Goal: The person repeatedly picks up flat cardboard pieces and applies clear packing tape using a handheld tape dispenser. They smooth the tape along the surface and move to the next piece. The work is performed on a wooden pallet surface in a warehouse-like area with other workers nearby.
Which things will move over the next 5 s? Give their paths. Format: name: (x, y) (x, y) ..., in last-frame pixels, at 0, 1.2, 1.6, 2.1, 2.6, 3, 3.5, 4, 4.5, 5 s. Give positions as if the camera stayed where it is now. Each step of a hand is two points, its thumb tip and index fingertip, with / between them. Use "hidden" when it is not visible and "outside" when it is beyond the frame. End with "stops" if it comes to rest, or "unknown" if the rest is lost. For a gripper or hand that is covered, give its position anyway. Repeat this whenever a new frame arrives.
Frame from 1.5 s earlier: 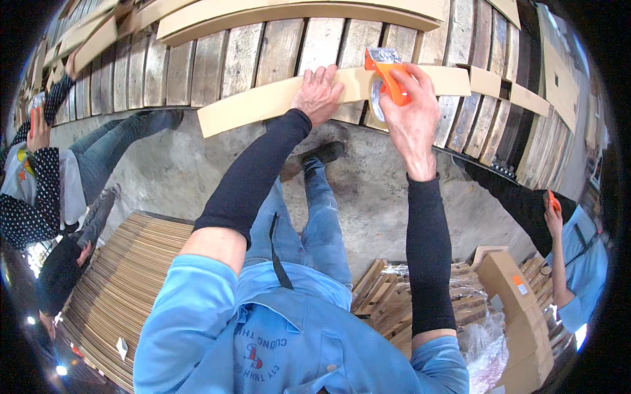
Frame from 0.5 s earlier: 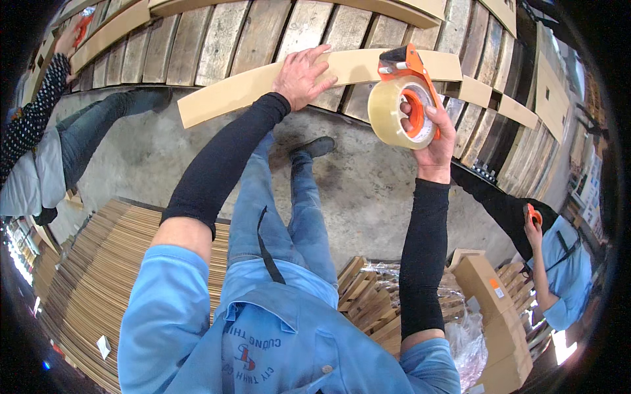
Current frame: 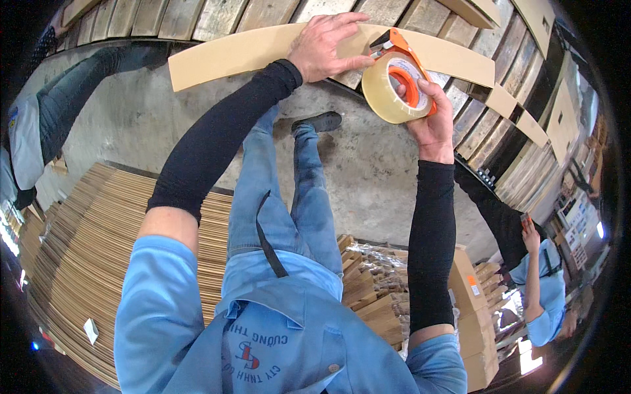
orange tape dispenser with clear tape roll: (397, 81) (402, 107) (416, 20) (343, 70) (358, 67) (345, 18) (367, 75) (374, 76) (365, 71) (424, 196)
long folded cardboard sleeve: (340, 44) (313, 34) (315, 29) (300, 25) (302, 24) (320, 31) (324, 34) (334, 35) (336, 33) outside
left hand: (370, 66)/(354, 39) (335, 25)/(330, 29) (317, 53)/(319, 26) (302, 49)/(303, 20) (317, 47)/(351, 18) (313, 44)/(316, 8) (319, 49)/(316, 24) (321, 59)/(327, 31) (366, 46)/(360, 21) (342, 18)/outside
right hand: (421, 81)/(406, 62) (428, 105)/(404, 91) (423, 38)/(436, 8) (345, 85)/(347, 61) (357, 96)/(358, 67) (345, 41)/(345, 17) (366, 104)/(365, 73) (373, 108)/(372, 76) (368, 93)/(367, 84) (429, 206)/(432, 190)

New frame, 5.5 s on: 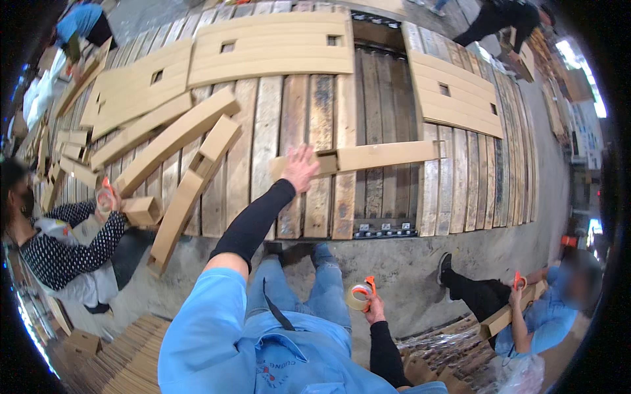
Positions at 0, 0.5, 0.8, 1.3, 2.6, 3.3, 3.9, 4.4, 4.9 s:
orange tape dispenser with clear tape roll: (362, 295) (398, 266) (395, 275) (387, 260) (427, 256) (431, 253) (451, 262) (441, 286) (464, 228)
long folded cardboard sleeve: (360, 158) (277, 148) (294, 140) (320, 132) stops
creased cardboard piece with two square holes: (457, 94) (457, 94) (457, 94) (457, 94) (458, 96) (454, 99) (476, 189) (451, 208) (453, 202)
left hand: (304, 181)/(309, 163) (198, 209)/(189, 191) (247, 161)/(240, 148) (406, 134)/(399, 129) (431, 128)/(435, 108) (444, 136)/(439, 112) (439, 248)/(439, 229) (410, 245)/(415, 240) (419, 213)/(417, 209)
right hand: (366, 293)/(367, 289) (402, 267)/(402, 262) (397, 274)/(397, 269) (393, 263)/(390, 259) (432, 261)/(431, 254) (436, 258)/(436, 251) (454, 265)/(454, 258) (445, 290)/(441, 283) (466, 235)/(466, 226)

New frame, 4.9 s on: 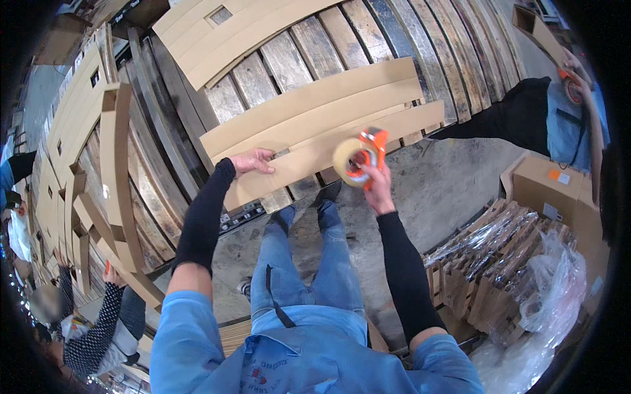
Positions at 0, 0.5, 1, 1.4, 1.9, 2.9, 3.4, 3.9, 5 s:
orange tape dispenser with clear tape roll: (359, 158) (350, 141) (368, 149) (386, 113) (368, 106) (378, 122) (376, 115) (375, 118) (402, 133)
creased cardboard piece with two square holes: (320, 128) (333, 122) (347, 127) (352, 132) (348, 127) (342, 114) (360, 121) (366, 122) (384, 113)
left hand: (271, 173)/(277, 162) (295, 120)/(271, 97) (323, 167)/(307, 137) (330, 173)/(317, 147) (340, 160)/(333, 155) (349, 135)/(344, 128) (352, 128)/(349, 104) (362, 146)/(350, 133) (384, 131)/(363, 118)
right hand: (364, 169)/(365, 151) (353, 148)/(353, 131) (372, 159)/(374, 141) (389, 126)/(386, 107) (377, 114)/(371, 95) (385, 136)/(377, 117) (387, 131)/(376, 111) (388, 133)/(379, 117) (410, 148)/(403, 133)

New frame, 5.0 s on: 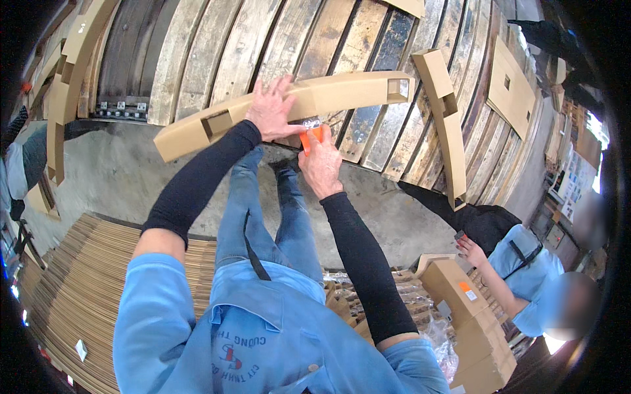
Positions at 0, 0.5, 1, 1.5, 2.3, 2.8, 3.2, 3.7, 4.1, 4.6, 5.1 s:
orange tape dispenser with clear tape roll: (312, 135) (324, 170) (351, 241) (367, 207) (419, 153) (476, 129) (482, 223) (453, 233) (452, 218) (455, 194) (453, 182)
creased cardboard piece with two square holes: (294, 101) (295, 105) (230, 103) (257, 81) (228, 78) stops
creased cardboard piece with two square holes: (406, 6) (406, 6) (406, 6) (406, 6) outside (420, 11) (377, 95) (370, 122) (384, 137) (373, 121) (388, 127)
left hand: (299, 122)/(289, 98) (298, 111)/(307, 99) (240, 109)/(252, 94) (297, 81)/(296, 57) outside (487, 84)/(490, 82) (445, 193)/(445, 189) (438, 220)/(436, 218) (419, 207)/(420, 202) (398, 181)/(395, 177) (441, 170)/(439, 164)
right hand: (308, 153)/(313, 135) (323, 165)/(324, 160) (352, 233)/(355, 234) (370, 206)/(375, 196) (427, 158)/(426, 136) (481, 137)/(476, 126) (478, 223)/(478, 207) (455, 231)/(452, 219) (454, 217)/(449, 211) (457, 197)/(455, 189) (453, 184)/(457, 174)

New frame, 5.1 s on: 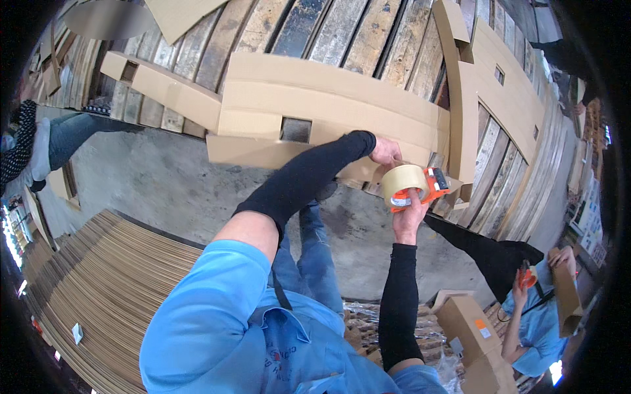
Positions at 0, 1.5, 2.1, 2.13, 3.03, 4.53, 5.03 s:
orange tape dispenser with clear tape roll: (412, 187) (420, 152) (428, 149) (426, 147) (424, 160) (409, 148) (411, 153)
creased cardboard piece with two square holes: (330, 123) (360, 109) (366, 134) (368, 134) (369, 129) (386, 135) (385, 138)
left hand: (396, 172)/(397, 166) (337, 147)/(327, 127) (356, 110)/(345, 83) (354, 123)/(343, 100) (358, 141)/(363, 135) (371, 138)/(373, 110) (378, 150)/(377, 128)
right hand: (410, 188)/(421, 177) (421, 148)/(421, 142) (427, 145)/(430, 136) (425, 144)/(429, 135) (421, 173)/(442, 152) (406, 168)/(412, 150) (409, 173)/(414, 154)

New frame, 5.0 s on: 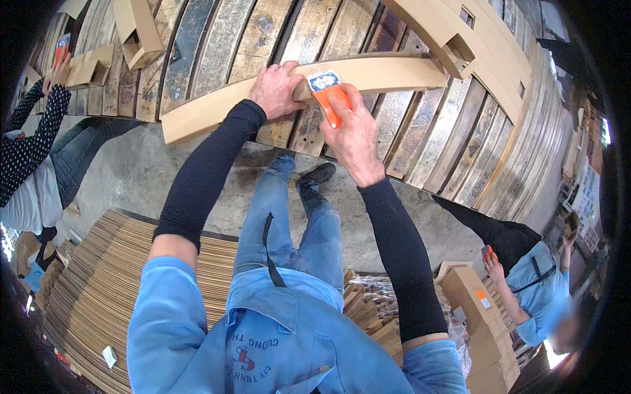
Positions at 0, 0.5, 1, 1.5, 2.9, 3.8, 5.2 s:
orange tape dispenser with clear tape roll: (328, 96) (355, 125) (356, 121) (356, 126) (474, 159) (503, 135) (487, 224)
creased cardboard piece with two square holes: (301, 86) (321, 86) (321, 82) (326, 77) outside stops
creased cardboard piece with two square holes: (488, 44) (488, 44) (488, 44) (488, 44) (466, 37) (489, 38) (433, 140)
left hand: (303, 102)/(299, 79) (315, 91)/(306, 73) (335, 95)/(323, 77) (334, 93)/(329, 72) (436, 59)/(445, 33) (488, 42)/(493, 42) (411, 192)/(411, 189)
right hand: (329, 120)/(332, 97) (355, 147)/(358, 126) (351, 144)/(356, 122) (361, 139)/(362, 127) (477, 167)/(470, 156) (508, 145)/(505, 133) (489, 222)/(487, 211)

